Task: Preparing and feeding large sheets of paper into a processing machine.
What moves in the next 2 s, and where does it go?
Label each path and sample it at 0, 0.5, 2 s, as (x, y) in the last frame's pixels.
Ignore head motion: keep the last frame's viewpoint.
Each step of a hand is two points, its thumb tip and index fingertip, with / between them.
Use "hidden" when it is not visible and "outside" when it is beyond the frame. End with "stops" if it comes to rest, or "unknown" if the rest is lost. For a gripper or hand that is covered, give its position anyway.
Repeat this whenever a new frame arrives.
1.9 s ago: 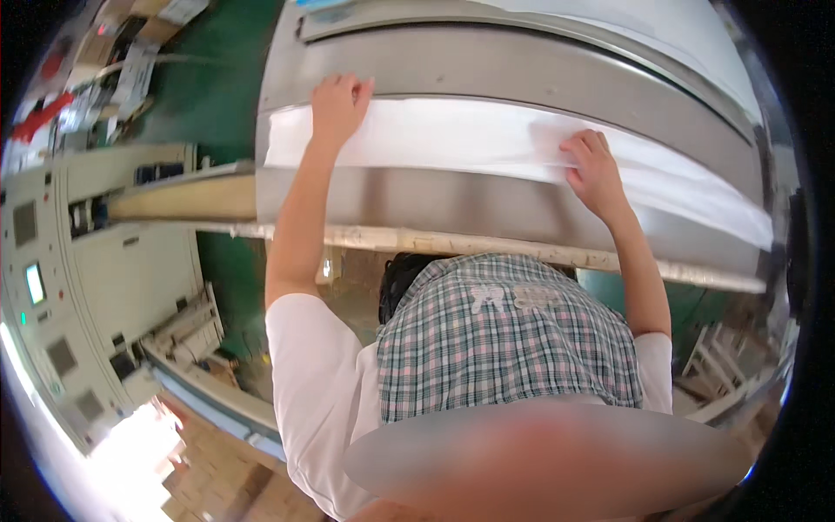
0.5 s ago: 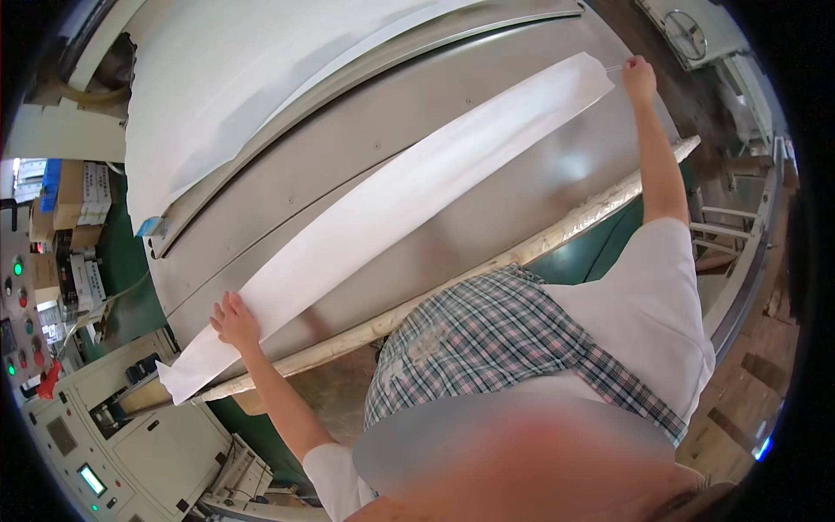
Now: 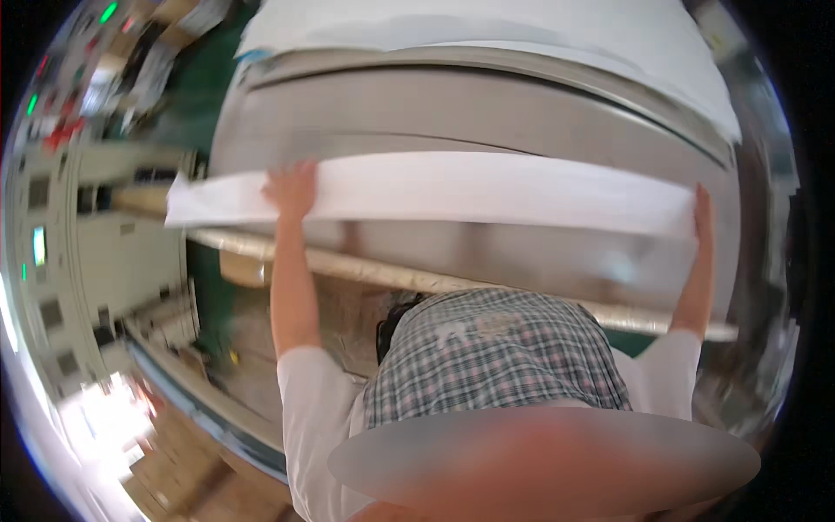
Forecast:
long white paper stack: (450, 187) (425, 213) (245, 217)
left hand: (315, 166)/(304, 161) (288, 192)/(277, 184) (180, 198)/(170, 194)
right hand: (697, 195)/(699, 187) (680, 229)/(687, 224) (385, 231)/(390, 209)

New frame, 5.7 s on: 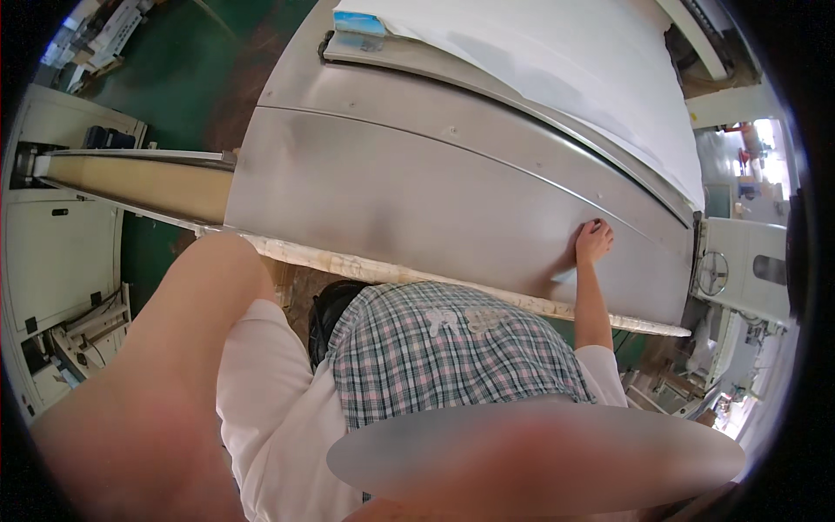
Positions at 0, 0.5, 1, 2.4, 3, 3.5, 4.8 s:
long white paper stack: hidden hidden hidden hidden (496, 61) (496, 61) (535, 84)
right hand: (592, 223)/(601, 220) (592, 223)/(601, 220) (592, 222)/(601, 219) (592, 225)/(601, 221) (594, 233)/(602, 227) (594, 233)/(602, 228) (503, 63)/(499, 52)

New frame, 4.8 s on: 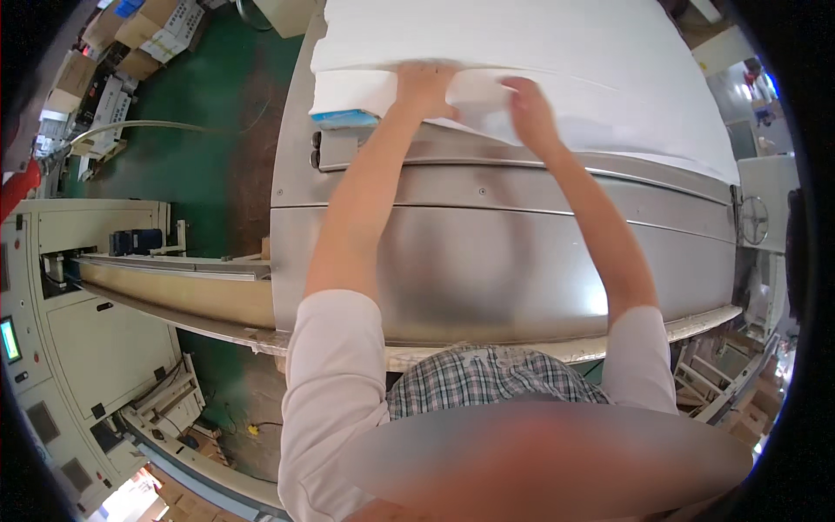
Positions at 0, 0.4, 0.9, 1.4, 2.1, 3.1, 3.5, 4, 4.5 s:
long white paper stack: (555, 110) (548, 116) (600, 128) (627, 131) (688, 167) (601, 297) (593, 267) (615, 260) (575, 257)
left hand: (454, 117)/(451, 70) (449, 122)/(439, 71) (405, 125)/(398, 75) (359, 129)/(360, 90) (320, 92)/(320, 46) (325, 308)/(330, 273) (387, 221)/(389, 207) (572, 292)/(581, 280) (319, 246)/(302, 238)
right hand: (516, 97)/(508, 84) (536, 77)/(543, 78) (638, 142)/(638, 111) (711, 173)/(708, 150) (757, 208)/(763, 193) (727, 285)/(722, 272) (725, 261)/(720, 255) (683, 271)/(687, 252) (618, 274)/(618, 263)

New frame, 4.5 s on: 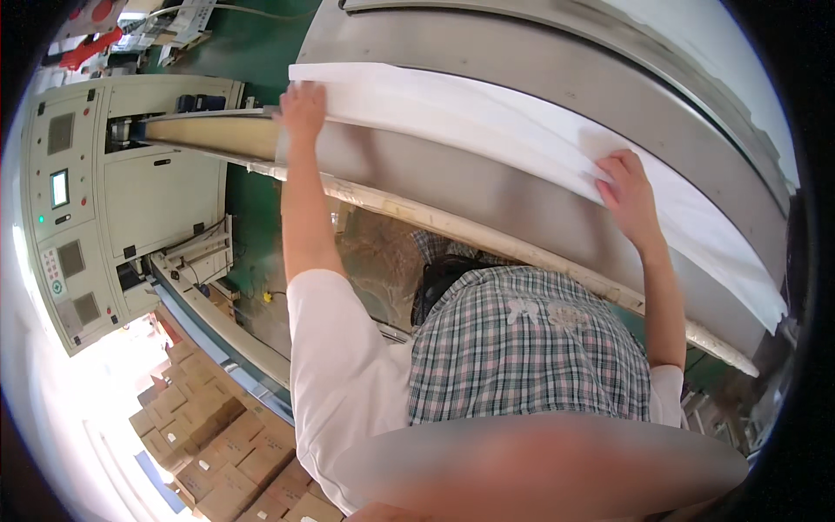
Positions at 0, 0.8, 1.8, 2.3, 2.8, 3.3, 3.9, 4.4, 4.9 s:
long white paper stack: (548, 138) (536, 137) (576, 166) (620, 184) (549, 199) (450, 165) (306, 152) (143, 88) (143, 88)
left hand: (319, 93)/(308, 87) (294, 86)/(290, 86) (354, 96)/(349, 96) (428, 105)/(410, 98) (386, 157)/(374, 136) (401, 152)/(392, 138) (433, 194)/(428, 179) (349, 60)/(354, 54) outside
right hand: (607, 183)/(606, 167) (426, 129)/(407, 122) (728, 245)/(733, 232) (767, 242)/(768, 240) (722, 264)/(724, 237) (654, 241)/(645, 209) (506, 178)/(505, 158) (577, 122)/(585, 113) (579, 131)/(588, 118)

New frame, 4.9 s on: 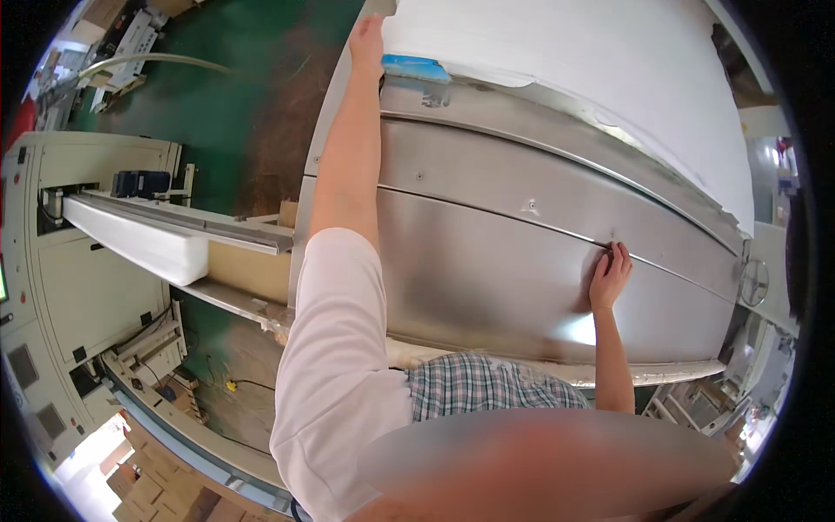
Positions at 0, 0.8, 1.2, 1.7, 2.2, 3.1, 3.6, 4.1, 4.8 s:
long white paper stack: (574, 81) (570, 84) (583, 94) (591, 109) (569, 102) (646, 168) (658, 166) (668, 235) (590, 325)
left hand: (377, 15)/(382, 18) (383, 24)/(389, 32) (522, 72)/(498, 48) (509, 109)/(516, 65) (500, 105)/(497, 53) (413, 98)/(420, 56) (425, 72)/(432, 39) (414, 127)/(409, 82) (373, 319)/(371, 289)
right hand: (607, 256)/(615, 244) (607, 253)/(616, 241) (605, 256)/(614, 244) (553, 105)/(551, 91) (614, 102)/(622, 101) (733, 231)/(739, 212) (747, 228)/(753, 220) (751, 299)/(760, 289) (706, 357)/(713, 344)

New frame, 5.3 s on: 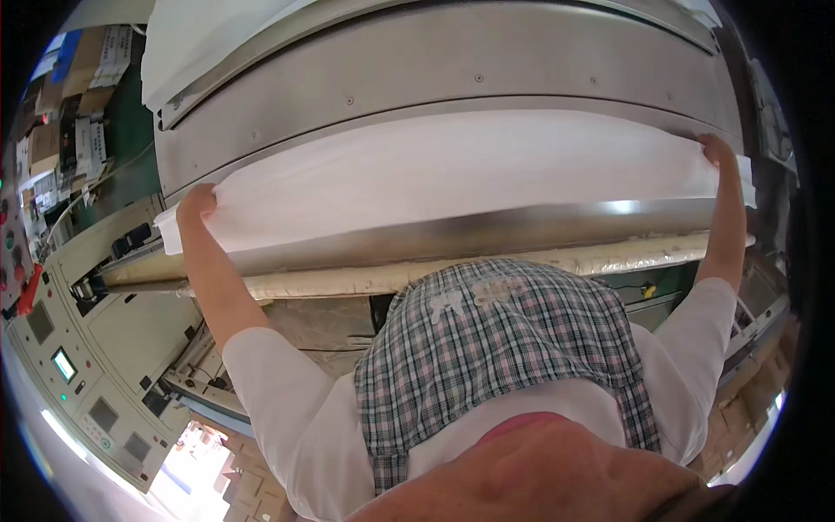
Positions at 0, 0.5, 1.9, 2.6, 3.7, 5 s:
long white paper stack: (463, 163) (449, 166) (270, 205) (237, 221) (382, 188) (503, 155)
left hand: (205, 214)/(213, 197) (220, 205)/(216, 187) (180, 232)/(177, 225) (164, 250)/(165, 249) (194, 228)/(193, 224) (253, 199)/(242, 195)
right hand: (709, 151)/(700, 141) (674, 102)/(668, 102) (252, 222)/(242, 209) (226, 230)/(220, 226) (482, 181)/(467, 147) (703, 109)/(708, 111)

